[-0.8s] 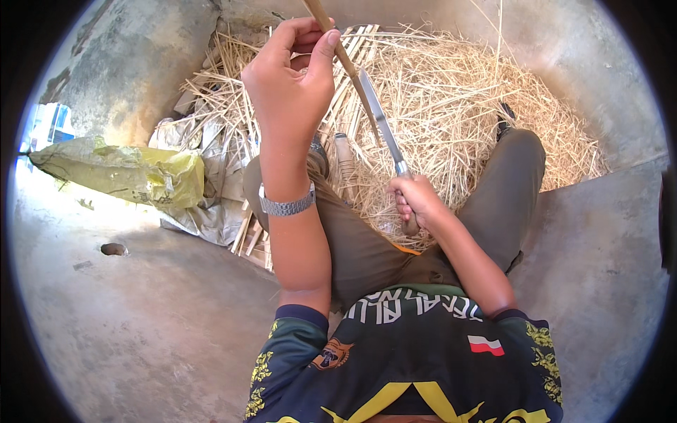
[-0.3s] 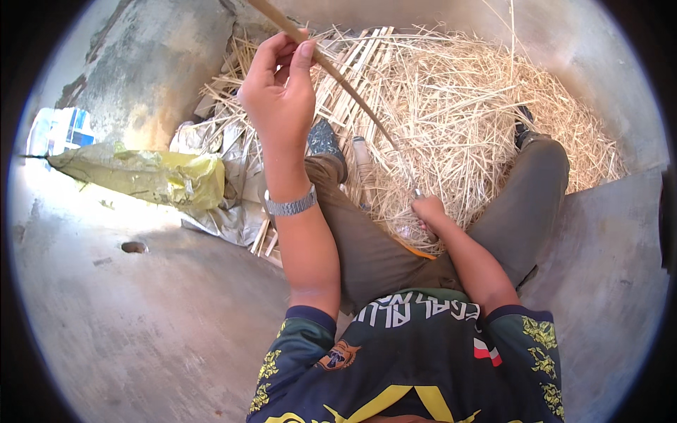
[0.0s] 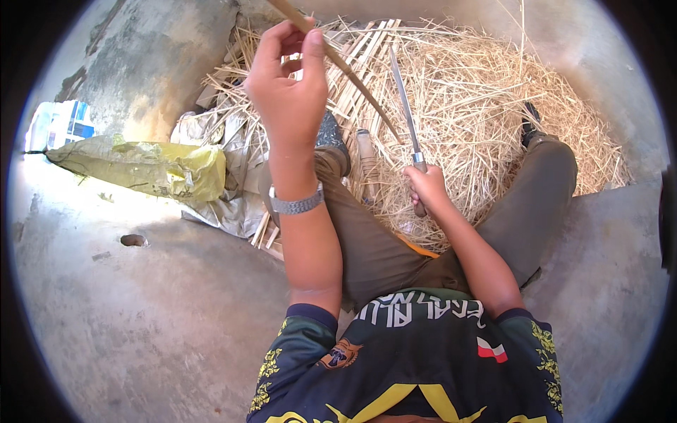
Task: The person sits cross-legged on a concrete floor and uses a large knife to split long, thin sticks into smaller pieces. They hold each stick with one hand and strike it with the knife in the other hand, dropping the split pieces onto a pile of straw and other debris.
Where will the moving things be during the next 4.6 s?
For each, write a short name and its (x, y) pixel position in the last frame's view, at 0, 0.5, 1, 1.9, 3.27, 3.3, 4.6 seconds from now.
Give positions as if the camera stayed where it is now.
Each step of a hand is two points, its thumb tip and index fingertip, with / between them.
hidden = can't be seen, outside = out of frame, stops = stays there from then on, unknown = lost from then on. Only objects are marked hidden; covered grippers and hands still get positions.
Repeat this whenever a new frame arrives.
large knife with wooden handle: (415, 143) (442, 134) (442, 154) (428, 197) (399, 154) (399, 159) (409, 158)
long thin bamboo stick: (332, 55) (573, 171) (497, 179) hidden (333, 58) (323, 61) (317, 56)
left hand: (325, 32)/(313, 22) (534, 168)/(550, 156) (547, 218)/(562, 203) (442, 67)/(441, 38) (315, 43)/(309, 36) (312, 44)/(307, 38) (303, 45)/(298, 39)
right hand: (404, 171)/(409, 175) (419, 160)/(429, 163) (421, 168)/(428, 172) (422, 153)/(428, 160) (398, 190)/(406, 196) (400, 191)/(408, 196) (393, 214)/(380, 189)

